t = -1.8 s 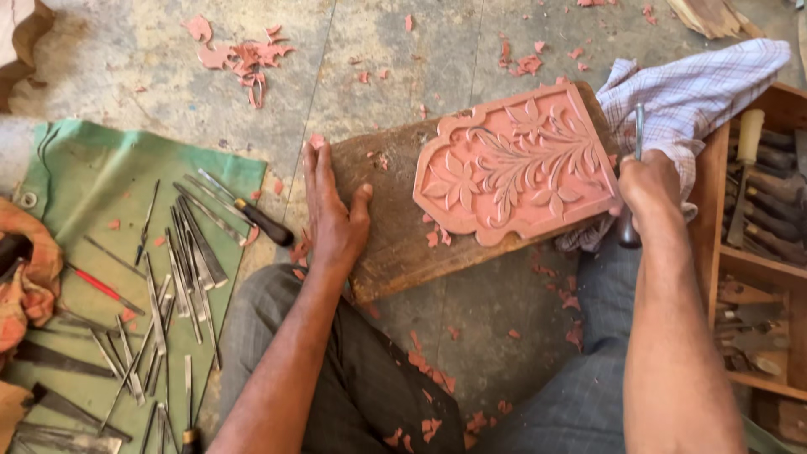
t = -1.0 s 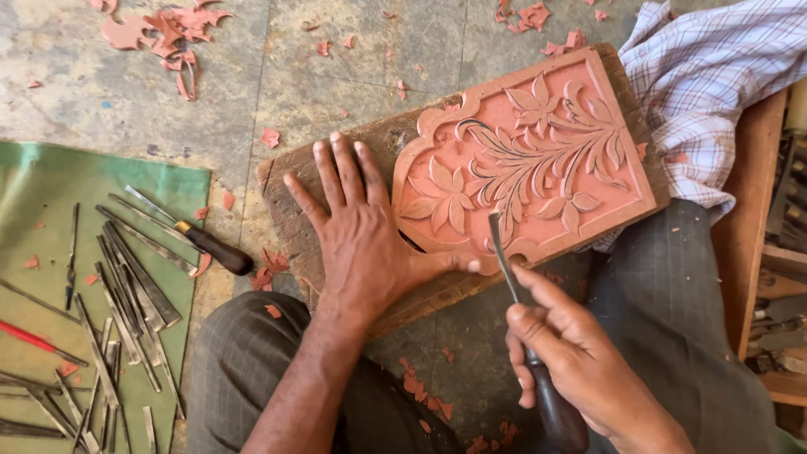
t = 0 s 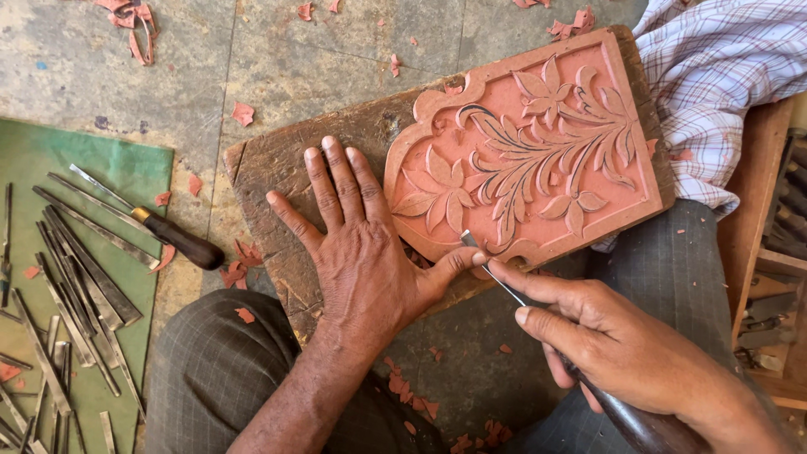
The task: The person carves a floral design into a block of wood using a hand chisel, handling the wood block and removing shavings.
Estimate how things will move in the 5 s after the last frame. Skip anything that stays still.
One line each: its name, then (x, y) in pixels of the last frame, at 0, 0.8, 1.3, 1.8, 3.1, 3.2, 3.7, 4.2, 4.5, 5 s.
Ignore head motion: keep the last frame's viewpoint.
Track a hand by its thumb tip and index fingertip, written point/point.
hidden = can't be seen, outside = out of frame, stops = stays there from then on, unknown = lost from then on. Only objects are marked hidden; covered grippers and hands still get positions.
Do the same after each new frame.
hand chisel with dark wooden handle: (570, 363) (570, 357) (523, 365) (555, 367) (576, 359) (575, 359) (535, 372) (549, 344) (568, 360) (566, 354)
left hand: (479, 257)/(347, 155) (478, 254)/(347, 155) (469, 243)/(348, 154) (480, 263)/(347, 160) (479, 255)/(350, 156) (479, 254)/(349, 157) (471, 250)/(349, 160) (455, 234)/(347, 157) (476, 254)/(347, 159) (473, 247)/(345, 157)
right hand: (519, 320)/(493, 267) (513, 312)/(484, 266) (482, 314)/(472, 258) (519, 314)/(502, 261) (524, 311)/(494, 266) (519, 310)/(490, 266) (498, 318)/(481, 266) (516, 290)/(503, 226) (513, 312)/(484, 262) (511, 306)/(473, 257)

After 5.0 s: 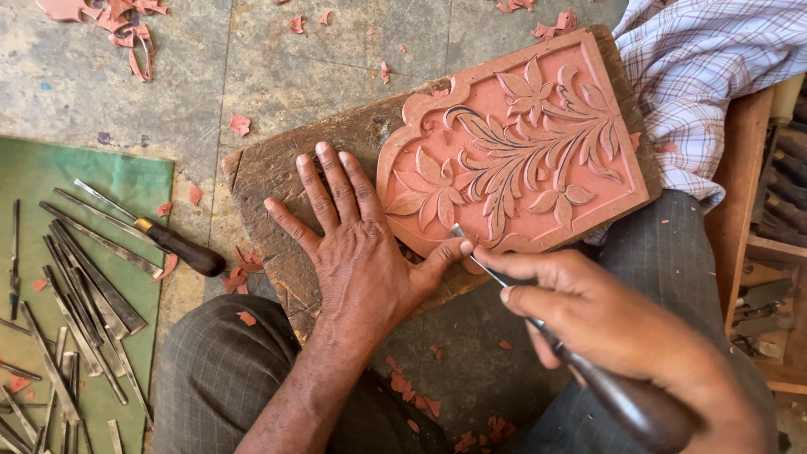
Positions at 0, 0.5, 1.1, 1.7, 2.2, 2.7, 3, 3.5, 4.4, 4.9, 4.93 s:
hand chisel with dark wooden handle: (557, 346) (480, 337) (568, 340) (552, 343) (480, 346) (548, 346) (575, 327) (522, 347) (547, 346) (543, 342) (539, 343)
left hand: (466, 244)/(340, 160) (436, 216)/(341, 159) (469, 241)/(341, 164) (464, 238)/(341, 164) (434, 212)/(341, 163) (468, 241)/(343, 163) (469, 242)/(344, 165) (459, 232)/(343, 164) stops
right hand: (503, 301)/(466, 254) (463, 287)/(465, 220) (512, 296)/(481, 257) (506, 297)/(472, 257) (456, 292)/(454, 233) (498, 297)/(467, 246) (517, 282)/(486, 251) (492, 296)/(468, 249) (503, 296)/(474, 253) (502, 292)/(469, 251) (499, 294)/(468, 251)

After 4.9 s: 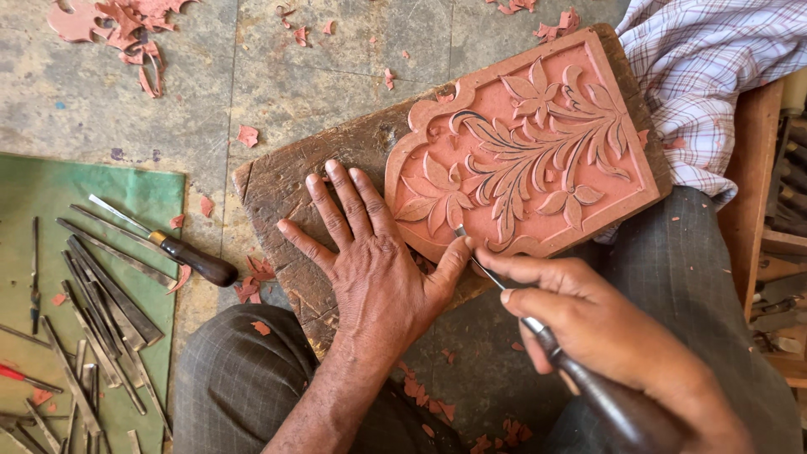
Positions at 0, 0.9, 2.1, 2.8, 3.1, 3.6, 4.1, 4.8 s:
hand chisel with dark wooden handle: (551, 346) (514, 358) (489, 292) (508, 349) (460, 351) (479, 351) (457, 355) (466, 353)
left hand: (470, 240)/(348, 177) (464, 241)/(352, 174) (426, 222)/(350, 171) (452, 236)/(349, 169) (444, 227)/(347, 169) (453, 235)/(355, 165) (448, 233)/(352, 168) (442, 227)/(361, 159)
right hand: (509, 298)/(475, 255) (485, 304)/(471, 249) (484, 252)/(501, 193) (477, 293)/(458, 248) (448, 293)/(445, 242) (467, 300)/(463, 248) (450, 297)/(444, 245) (455, 298)/(456, 246)

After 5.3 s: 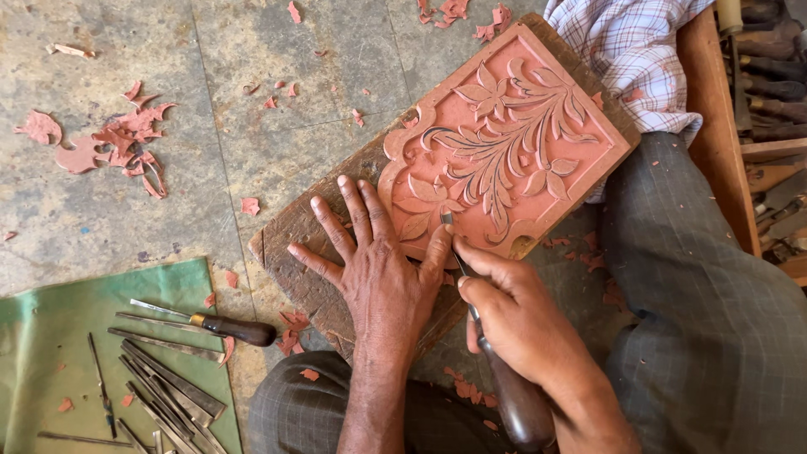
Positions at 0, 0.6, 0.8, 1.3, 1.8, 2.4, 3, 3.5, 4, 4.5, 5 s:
hand chisel with dark wooden handle: (483, 337) (481, 334) (483, 331) (456, 327) (492, 332) (494, 331) (483, 332) (473, 332) (495, 328) (457, 322) (473, 330)
left hand: (448, 225)/(353, 185) (442, 222)/(351, 184) (445, 226)/(351, 186) (438, 219)/(351, 189) (430, 227)/(355, 189) (445, 228)/(353, 192) (442, 224)/(351, 193) (439, 221)/(351, 193) (442, 229)/(351, 194) (432, 217)/(349, 193) (437, 219)/(353, 193)
right hand: (463, 284)/(452, 241) (464, 286)/(452, 238) (464, 284)/(450, 238) (448, 280)/(438, 228) (469, 280)/(464, 228) (466, 277)/(454, 247) (461, 278)/(455, 245) (453, 278)/(446, 237) (466, 278)/(453, 248) (445, 268)/(443, 221) (456, 279)/(452, 233)

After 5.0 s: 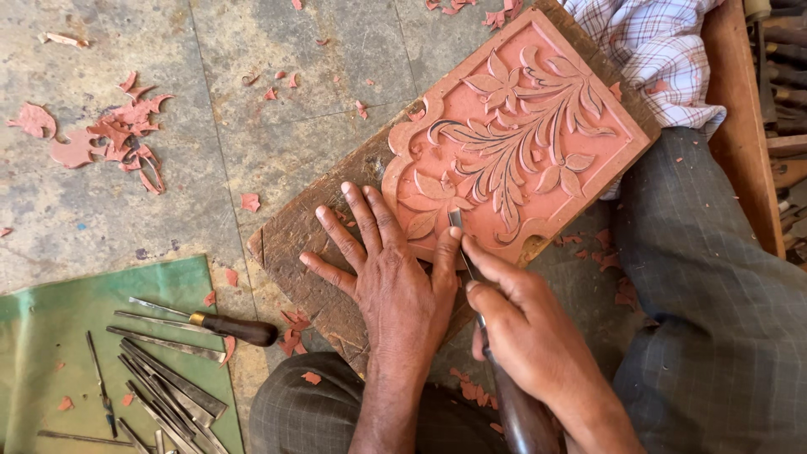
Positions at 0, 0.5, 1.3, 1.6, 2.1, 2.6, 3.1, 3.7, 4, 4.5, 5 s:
hand chisel with dark wooden handle: (487, 339) (468, 326) (565, 326) (544, 331) (553, 328) (542, 333) (513, 311) (531, 335) (531, 337) (513, 306) (525, 333)
left hand: (450, 224)/(361, 195) (448, 220)/(359, 194) (468, 268)/(326, 208) (465, 250)/(327, 213) (462, 250)/(328, 212) (459, 246)/(329, 212) (444, 233)/(326, 211) (461, 244)/(330, 210) (457, 244)/(330, 210) (442, 231)/(325, 210) (456, 242)/(327, 209)
right hand: (470, 287)/(465, 237) (456, 273)/(455, 223) (537, 302)/(520, 247) (510, 301)/(487, 252) (504, 294)/(476, 254) (496, 298)/(473, 256) (478, 279)/(453, 229) (494, 300)/(473, 253) (489, 297)/(469, 248) (486, 279)/(461, 231) (490, 292)/(471, 245)

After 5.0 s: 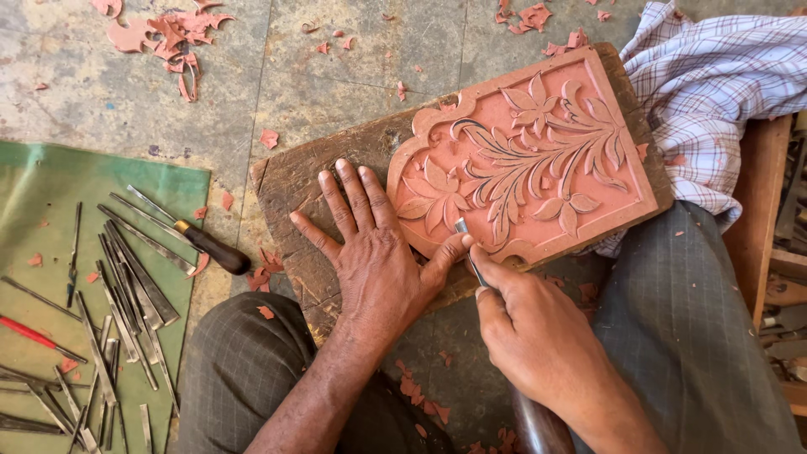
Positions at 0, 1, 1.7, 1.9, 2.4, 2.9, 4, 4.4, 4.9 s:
hand chisel with dark wooden handle: (504, 340) (502, 334) (502, 340) (503, 337) (499, 329) (500, 329) (486, 325) (483, 320) (488, 326)
left hand: (467, 238)/(359, 171) (467, 233)/(359, 168) (467, 233)/(359, 170) (464, 231)/(359, 171) (462, 224)/(357, 168) (464, 228)/(359, 171) (459, 222)/(357, 169) stops
right hand: (484, 291)/(479, 246) (477, 284)/(475, 235) (482, 287)/(481, 245) (476, 281)/(475, 234) (469, 277)/(466, 232) (474, 281)/(472, 243) (464, 272)/(465, 234) (461, 265)/(460, 225) (465, 271)/(465, 231)

